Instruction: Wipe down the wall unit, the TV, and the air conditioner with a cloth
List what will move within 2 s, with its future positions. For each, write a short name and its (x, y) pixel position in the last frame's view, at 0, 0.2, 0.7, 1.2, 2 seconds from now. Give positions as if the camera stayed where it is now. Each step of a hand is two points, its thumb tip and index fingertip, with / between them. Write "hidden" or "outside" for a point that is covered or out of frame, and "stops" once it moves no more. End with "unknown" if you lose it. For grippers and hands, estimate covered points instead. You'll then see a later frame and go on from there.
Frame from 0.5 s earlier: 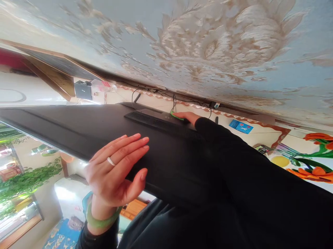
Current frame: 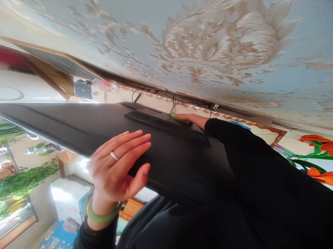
green cleaning cloth: hidden hidden (155, 117) (154, 115) (141, 119)

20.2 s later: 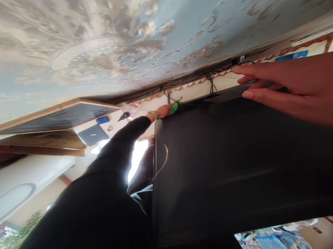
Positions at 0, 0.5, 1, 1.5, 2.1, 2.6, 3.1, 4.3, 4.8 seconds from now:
green cleaning cloth: hidden (155, 122) (161, 121) (181, 137) (202, 116) (239, 109) (172, 117) (174, 107) (163, 112)

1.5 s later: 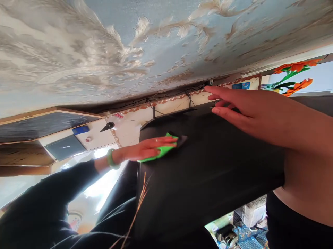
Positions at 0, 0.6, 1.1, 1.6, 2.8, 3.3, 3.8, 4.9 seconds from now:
green cleaning cloth: (164, 147) (182, 128) (210, 123) (157, 128) (159, 119) (149, 123) (175, 114) (171, 110)
left hand: (159, 153)/(174, 144) (185, 131)/(193, 126) (211, 128)/(217, 124) (160, 129)/(162, 126) (160, 122)/(160, 118) (151, 127)/(149, 124) (177, 116)/(178, 113) (166, 100)/(173, 103)
right hand: (215, 108)/(204, 89) (213, 108)/(202, 90) (213, 108)/(201, 90) (212, 110)/(201, 91) (211, 111)/(203, 95) (210, 110)/(201, 92) (209, 109)/(203, 94) (183, 125)/(177, 97)

